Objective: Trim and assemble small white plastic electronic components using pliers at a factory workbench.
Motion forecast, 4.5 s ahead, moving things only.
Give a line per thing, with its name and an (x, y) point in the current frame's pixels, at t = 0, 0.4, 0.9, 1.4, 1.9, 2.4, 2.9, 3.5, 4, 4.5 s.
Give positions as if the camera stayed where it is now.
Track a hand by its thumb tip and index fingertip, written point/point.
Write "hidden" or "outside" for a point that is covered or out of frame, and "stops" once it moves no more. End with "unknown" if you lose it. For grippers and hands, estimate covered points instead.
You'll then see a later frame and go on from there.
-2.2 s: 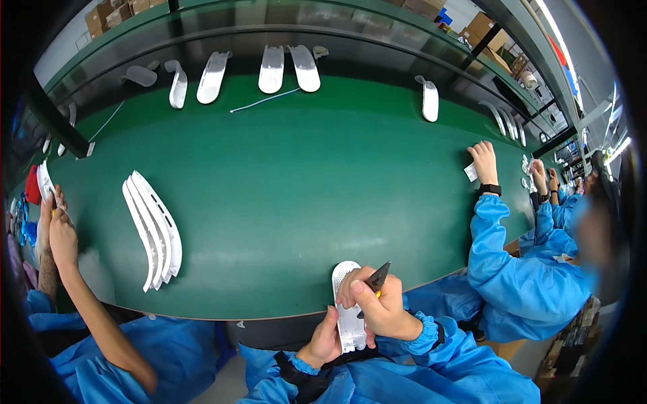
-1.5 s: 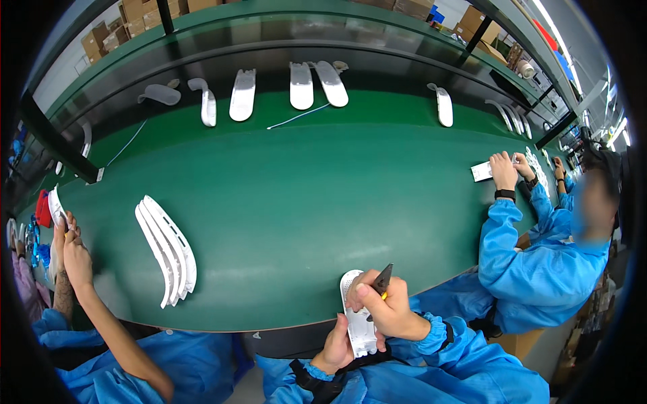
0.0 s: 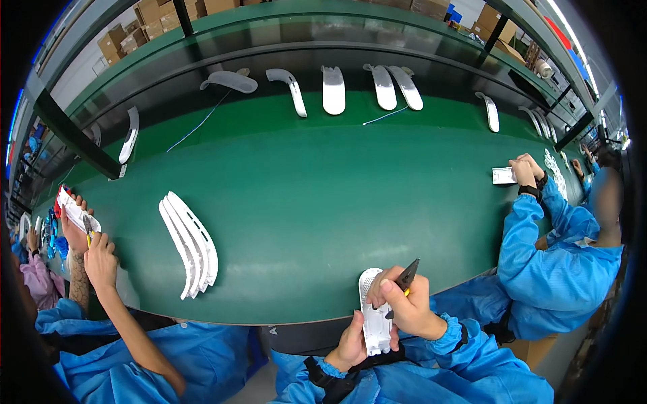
yellow and black needle-nose pliers: (403, 281) (408, 275) (416, 279) (408, 290) (404, 298) (415, 290) (398, 302) (392, 307) (430, 288) (421, 289)
right hand: (384, 282)/(382, 293) (387, 275)/(384, 285) (399, 277)/(394, 290) (390, 289)/(387, 300) (382, 297)/(381, 306) (393, 288)/(389, 300) (376, 298)/(376, 307) (370, 307)/(373, 310) (413, 286)/(406, 297) (408, 282)/(403, 298)

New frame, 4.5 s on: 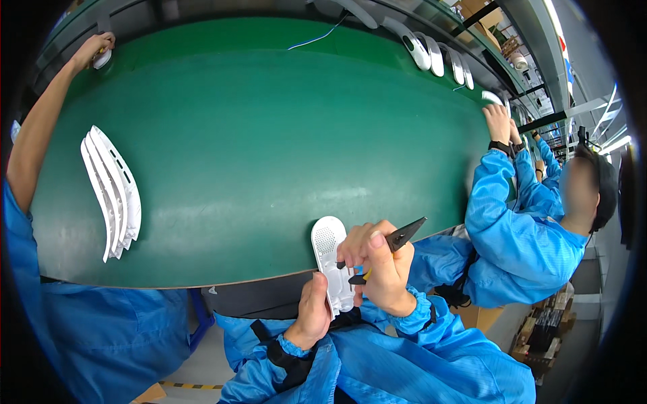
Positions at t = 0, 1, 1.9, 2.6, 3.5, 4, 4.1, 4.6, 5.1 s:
yellow and black needle-nose pliers: (391, 243) (394, 239) (402, 239) (347, 265) (344, 192) (387, 184) (397, 196) (384, 235) (378, 255)
white curved plastic shell with grille: (333, 267) (330, 266) (331, 268) (330, 270) (333, 251) (319, 241) (318, 237) (322, 235) (325, 232)
left hand: (310, 270)/(349, 267) (306, 272)/(348, 268) (303, 269)/(350, 270) (304, 266)/(341, 260) (328, 287)/(350, 275) (331, 282)/(334, 278) stops
right hand: (376, 234)/(366, 254) (378, 226)/(368, 249) (369, 241)/(364, 252) (317, 263)/(323, 267) (330, 200)/(342, 192) (362, 183)/(358, 190) (381, 189)/(368, 205) (373, 236)/(353, 247) (356, 254)/(352, 265)

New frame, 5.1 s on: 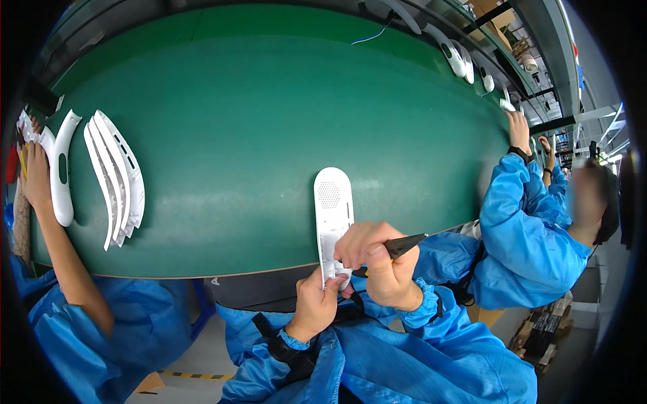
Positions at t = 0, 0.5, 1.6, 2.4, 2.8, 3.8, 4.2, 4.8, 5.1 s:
yellow and black needle-nose pliers: (390, 249) (394, 275) (414, 251) (398, 241) (380, 251) (371, 271) (369, 261) (371, 230) (360, 219)
white curved plastic shell with grille: (334, 224) (335, 225) (338, 226) (334, 225) (337, 224) (341, 222) (303, 200) (324, 191) (321, 173)
left hand: (340, 273)/(344, 270) (338, 272)/(343, 268) (340, 273)/(343, 270) (342, 273)/(348, 273) (343, 274)/(349, 271) (340, 273)/(343, 270) (329, 273)/(303, 225) (287, 218)/(289, 150) (287, 222)/(306, 175)
right hand: (368, 247)/(363, 258) (357, 268)/(357, 272) (387, 245)/(371, 260) (379, 232)/(371, 252) (355, 241)/(351, 254) (354, 258)/(350, 269) (339, 278)/(347, 220) (369, 210)/(317, 223) (350, 195)/(320, 211)

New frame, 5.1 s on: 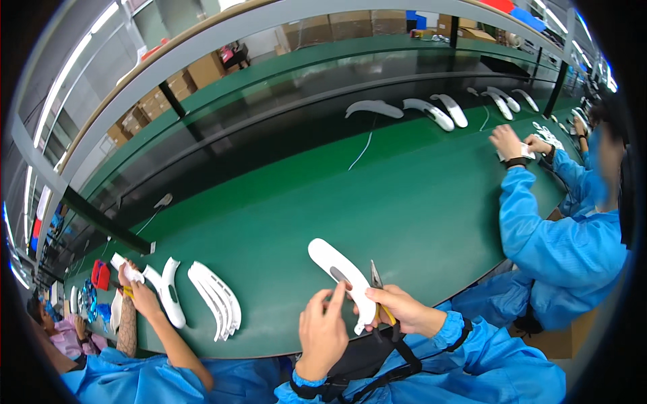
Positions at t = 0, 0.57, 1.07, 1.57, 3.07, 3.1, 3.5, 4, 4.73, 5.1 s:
yellow and black needle-nose pliers: (382, 301) (380, 185) (366, 211) (401, 250) (420, 242) (420, 242) (413, 252) (403, 261) (405, 269) (393, 280)
white curved plastic shell with grille: (346, 279) (367, 161) (393, 138) stops
white curved plastic shell with grille: (227, 293) (227, 293) (227, 293) (227, 293) (268, 292) (276, 295) (358, 310) (380, 313) (386, 311) (375, 320)
left hand: (331, 313)/(333, 284) (321, 311)/(323, 299) (317, 310)/(317, 302) (299, 308)/(300, 306) (259, 309)/(251, 306) (268, 312)/(260, 306) (352, 336)/(354, 318) (381, 340)/(385, 324) (383, 340)/(382, 334) (369, 348)/(372, 338)
right hand: (368, 287)/(354, 302) (373, 161)/(366, 175) (352, 214)/(353, 218) (392, 259)/(392, 246) (416, 250)/(411, 235) (417, 249)/(411, 235) (415, 248)/(404, 240) (404, 259)/(392, 255) (392, 286)/(389, 268) (381, 286)/(378, 285)

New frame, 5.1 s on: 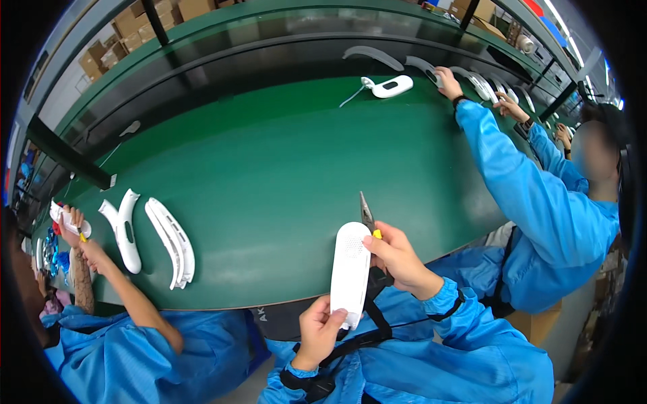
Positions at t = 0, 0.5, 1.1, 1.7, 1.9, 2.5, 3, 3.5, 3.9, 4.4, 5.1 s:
yellow and black needle-nose pliers: (375, 232) (375, 236) (386, 228) (394, 229) (400, 229) (372, 262) (363, 268) (363, 266) (380, 261) stops
white curved plastic shell with grille: (350, 275) (353, 275) (350, 290) stops
left hand: (341, 307)/(344, 296) (341, 305)/(350, 298) (333, 303)/(363, 295) (331, 295)/(373, 292) (331, 294)/(376, 294) (333, 291)/(373, 293) (333, 292)/(373, 292) (337, 294)/(369, 285) (335, 292)/(375, 291) (337, 294)/(376, 294) (336, 297)/(372, 289)
right hand: (362, 237)/(358, 236) (361, 245)/(356, 239) (388, 225)/(374, 224) (401, 221)/(380, 221) (403, 220)/(388, 228) (356, 266)/(354, 273) (345, 270)/(347, 277) (344, 271)/(345, 276) (365, 262)/(364, 272) (372, 257)/(370, 269) (366, 257)/(364, 267)

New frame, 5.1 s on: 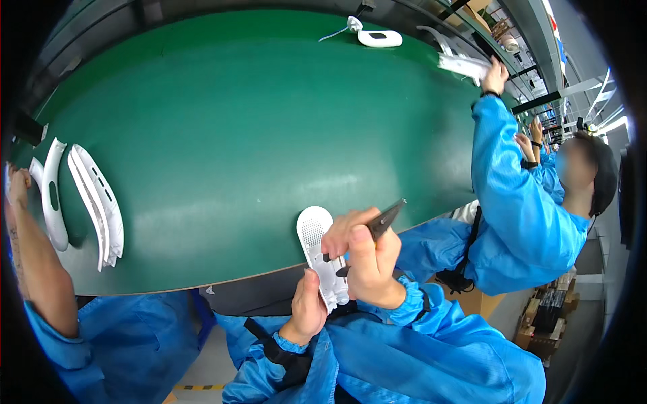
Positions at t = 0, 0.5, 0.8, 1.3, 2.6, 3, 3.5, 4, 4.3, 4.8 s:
yellow and black needle-nose pliers: (374, 229) (400, 226) (402, 225) (357, 201) (380, 214) (374, 225) (361, 258) (365, 277) (380, 253) (356, 251)
white curved plastic shell with grille: (321, 259) (322, 259) (321, 258) (324, 257) (304, 231) (309, 229) (312, 226) (316, 225) stops
left hand: (302, 269)/(342, 259) (299, 266)/(338, 257) (298, 267)/(340, 259) (334, 298)/(335, 273) (324, 278)/(324, 265) (320, 274)/(323, 269) (321, 271)/(323, 265) stops
right hand: (355, 224)/(347, 236) (370, 219)/(359, 231) (379, 222)/(368, 237) (337, 199)/(331, 210) (365, 212)/(353, 224) (360, 225)/(350, 237) (331, 259)/(331, 261) (327, 272)/(334, 275) (350, 251)/(344, 258) (339, 253)/(334, 260)

